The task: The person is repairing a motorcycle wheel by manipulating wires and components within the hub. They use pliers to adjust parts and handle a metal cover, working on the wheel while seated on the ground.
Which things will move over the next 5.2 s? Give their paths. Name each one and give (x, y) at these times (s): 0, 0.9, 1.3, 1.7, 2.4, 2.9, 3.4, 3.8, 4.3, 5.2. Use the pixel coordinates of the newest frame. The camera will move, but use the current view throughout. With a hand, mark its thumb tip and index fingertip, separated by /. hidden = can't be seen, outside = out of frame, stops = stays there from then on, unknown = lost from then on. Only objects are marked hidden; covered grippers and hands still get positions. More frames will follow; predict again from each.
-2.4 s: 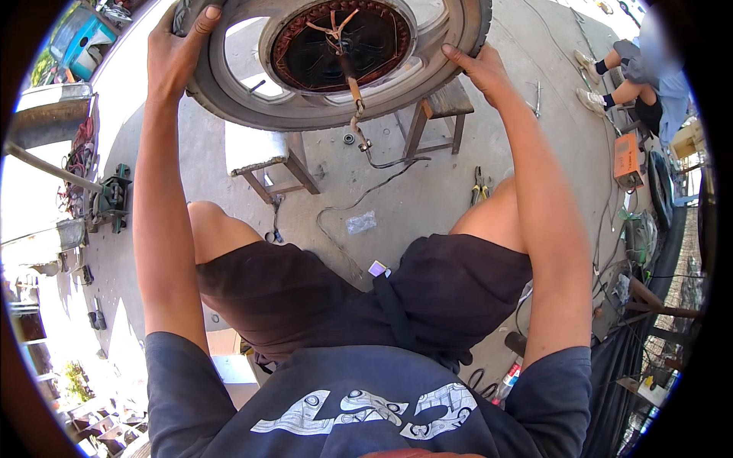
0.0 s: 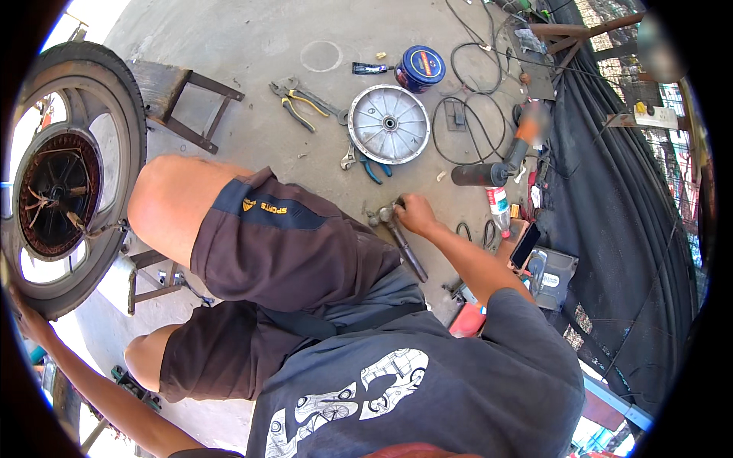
motorcycle wheel with open hub motor: hidden (63, 188) (65, 190) (64, 210) (65, 184) (64, 183) (63, 181) (60, 183) (62, 178) (62, 177)
small thin metal scraper: (399, 203) (447, 221) (439, 191) (447, 89) hidden hidden hidden (413, 17) (192, 14) (166, 55)
right hand: (396, 206)/(401, 206) (442, 223)/(447, 224) (436, 194)/(438, 195) (442, 106)/(444, 102) (444, 106)/(444, 105) (444, 100)/(447, 99) (467, 73)/(471, 81) (415, 5)/(408, 12) (187, 21)/(193, 31) (167, 52)/(166, 41)

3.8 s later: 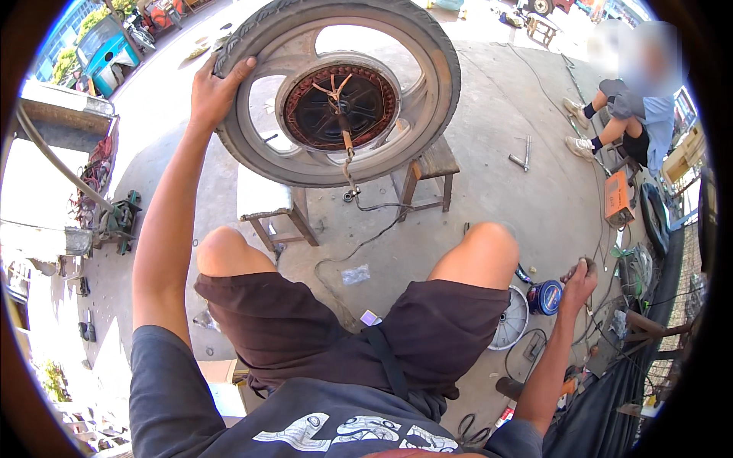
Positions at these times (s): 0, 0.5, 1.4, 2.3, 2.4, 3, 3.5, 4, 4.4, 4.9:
small thin metal scraper: (576, 267) (519, 168) (456, 140) (465, 144) (452, 144) (394, 146) (391, 137) (388, 138) stops
right hand: (583, 261)/(576, 261) (515, 168)/(510, 175) (461, 141)/(462, 131) (451, 142)/(464, 139) (442, 144)/(455, 142) (389, 147)/(389, 143) (388, 138)/(387, 133) (386, 140)/(385, 135) (382, 145)/(382, 140) (381, 145)/(381, 139)

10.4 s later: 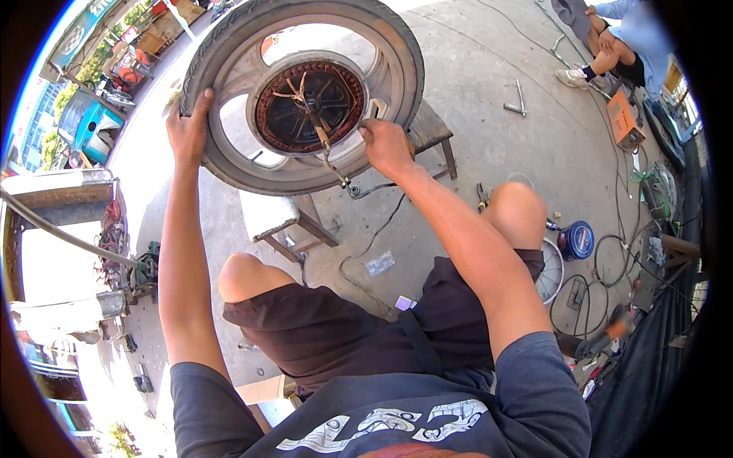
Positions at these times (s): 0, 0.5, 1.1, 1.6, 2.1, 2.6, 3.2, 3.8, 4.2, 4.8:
right hand: (362, 130)/(363, 128) (361, 129)/(361, 127) (361, 131)/(361, 131) (361, 130)/(360, 129) (361, 131)/(360, 130) (362, 133)/(363, 134) (362, 130)/(362, 130) (361, 131)/(361, 132) (352, 132)/(358, 139) (349, 131)/(346, 137)

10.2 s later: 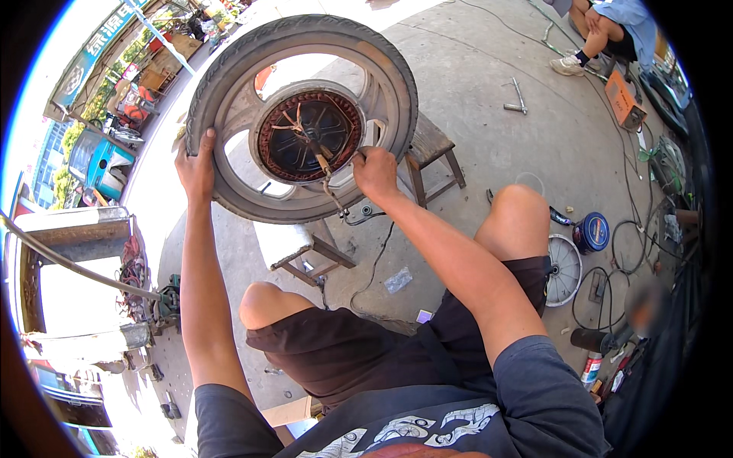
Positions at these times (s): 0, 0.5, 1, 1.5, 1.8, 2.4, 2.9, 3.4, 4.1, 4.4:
motorcycle wheel with open hub motor: (307, 129) (308, 130) (309, 130) (310, 128) (298, 130) (289, 128) (308, 129) stops
small thin metal scraper: (360, 153) (360, 151) (361, 150) (418, 92) (565, 141) hidden hidden hidden hidden hidden
blue-handled pliers: hidden hidden hidden hidden hidden (524, 297) (542, 266) (567, 206) (416, 130) (395, 157)
left hand: (208, 129)/(201, 132) (210, 129)/(201, 132) (210, 129)/(201, 132) (212, 123)/(202, 125) (200, 128)/(189, 133) (197, 128)/(186, 133) (210, 127)/(199, 128) stops
right hand: (357, 155)/(360, 161) (357, 152)/(361, 157) (359, 151)/(364, 156) (412, 90)/(413, 104) (569, 137)/(556, 143) (536, 318)/(542, 316) (514, 299)/(523, 304) (573, 219)/(559, 210) (441, 131)/(406, 124) (394, 179)/(379, 161)

